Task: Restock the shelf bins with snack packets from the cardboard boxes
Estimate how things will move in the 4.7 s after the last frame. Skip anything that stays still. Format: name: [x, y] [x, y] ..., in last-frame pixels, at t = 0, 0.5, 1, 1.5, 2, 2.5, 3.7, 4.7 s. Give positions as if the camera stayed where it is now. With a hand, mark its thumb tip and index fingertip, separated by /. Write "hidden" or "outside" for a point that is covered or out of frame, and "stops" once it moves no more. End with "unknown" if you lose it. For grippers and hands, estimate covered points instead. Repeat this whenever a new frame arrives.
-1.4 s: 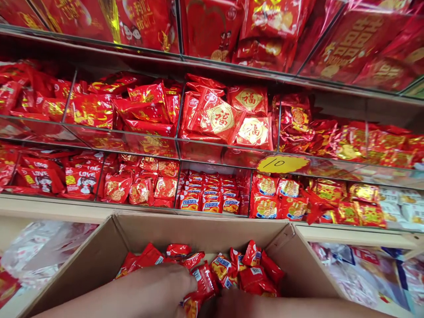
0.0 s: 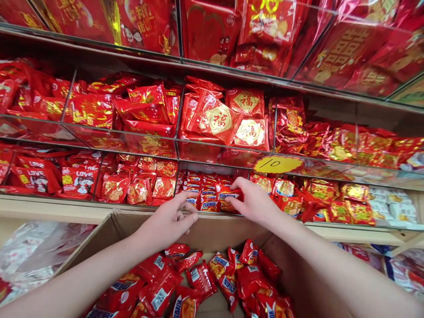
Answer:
red snack packet with blue label: [229, 197] [222, 199] [220, 203] [227, 206] stops
left hand: [199, 216]/[200, 198] [195, 223]/[202, 211] [196, 224]/[203, 213] [195, 227]/[202, 222] [196, 228]/[203, 223] [193, 232]/[204, 227] [185, 281]/[189, 267] [192, 203]/[191, 186]
right hand: [228, 201]/[231, 194] [227, 202]/[226, 199] [225, 202]/[221, 203] [221, 197]/[224, 193] [222, 201]/[225, 199] [208, 206]/[208, 200] outside [224, 190]/[228, 190]

